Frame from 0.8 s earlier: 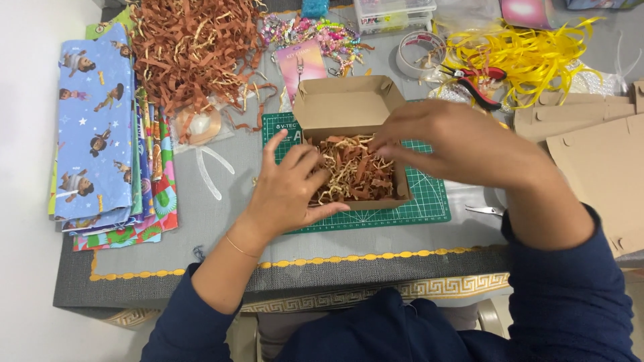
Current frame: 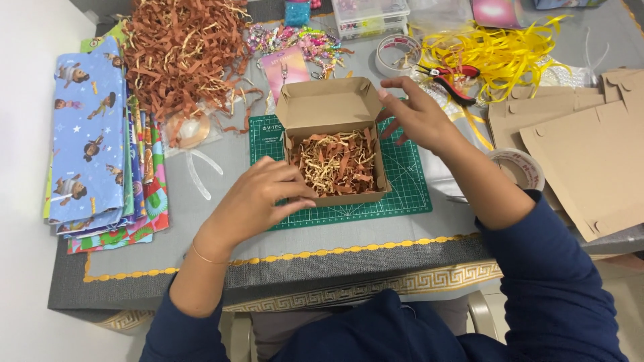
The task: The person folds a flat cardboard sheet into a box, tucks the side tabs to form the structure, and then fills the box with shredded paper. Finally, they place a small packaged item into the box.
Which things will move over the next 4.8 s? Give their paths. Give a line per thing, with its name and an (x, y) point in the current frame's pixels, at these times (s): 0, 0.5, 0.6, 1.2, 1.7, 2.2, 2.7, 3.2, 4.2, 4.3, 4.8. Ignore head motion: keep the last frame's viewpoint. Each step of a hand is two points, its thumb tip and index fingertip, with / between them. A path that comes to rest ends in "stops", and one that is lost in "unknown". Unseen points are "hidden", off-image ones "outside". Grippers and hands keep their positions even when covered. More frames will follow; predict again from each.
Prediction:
brown cardboard box with shredded paper: (333, 151) (337, 142) (339, 141) (335, 140) (335, 140) (333, 134) (327, 137) (327, 154) (313, 124) (315, 129) (309, 187)
left hand: (314, 207)/(316, 197) (338, 198)/(342, 167) (346, 187)/(345, 168) (297, 115)/(281, 108) (285, 118)/(289, 110) (279, 115)/(282, 111) (272, 115)/(283, 113) (267, 144)/(269, 108) (288, 163)/(281, 153) (282, 166)/(284, 162) (274, 192)/(276, 194)
right hand: (379, 91)/(380, 90) (385, 113)/(389, 84) (383, 115)/(385, 85) (379, 116)/(375, 93) (377, 111)/(372, 97) (385, 102)/(377, 96) (378, 110)/(368, 97) (378, 123)/(373, 90) (353, 70)/(356, 40) (361, 84)/(358, 53) (323, 111)/(345, 117)

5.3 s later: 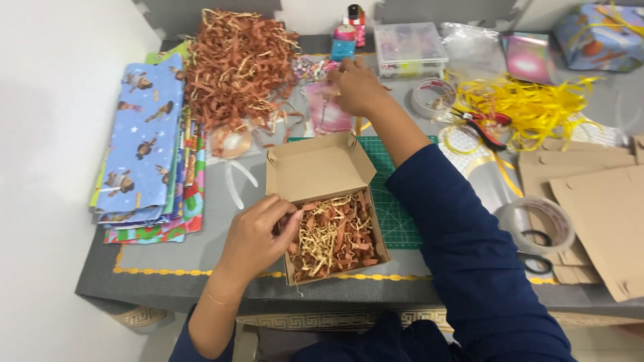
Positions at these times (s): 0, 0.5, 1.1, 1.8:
brown cardboard box with shredded paper: (327, 213) (325, 199) (373, 179) (370, 186)
pink jewelry card in clear packet: (326, 107) (328, 96) (420, 69) (416, 136)
left hand: (297, 213)/(291, 223) (297, 198)/(291, 206) (346, 150)/(339, 154) (342, 124)/(344, 128)
right hand: (328, 98)/(328, 78) (340, 82)/(335, 80) (425, 37)/(433, 34) (403, 148)/(400, 121)

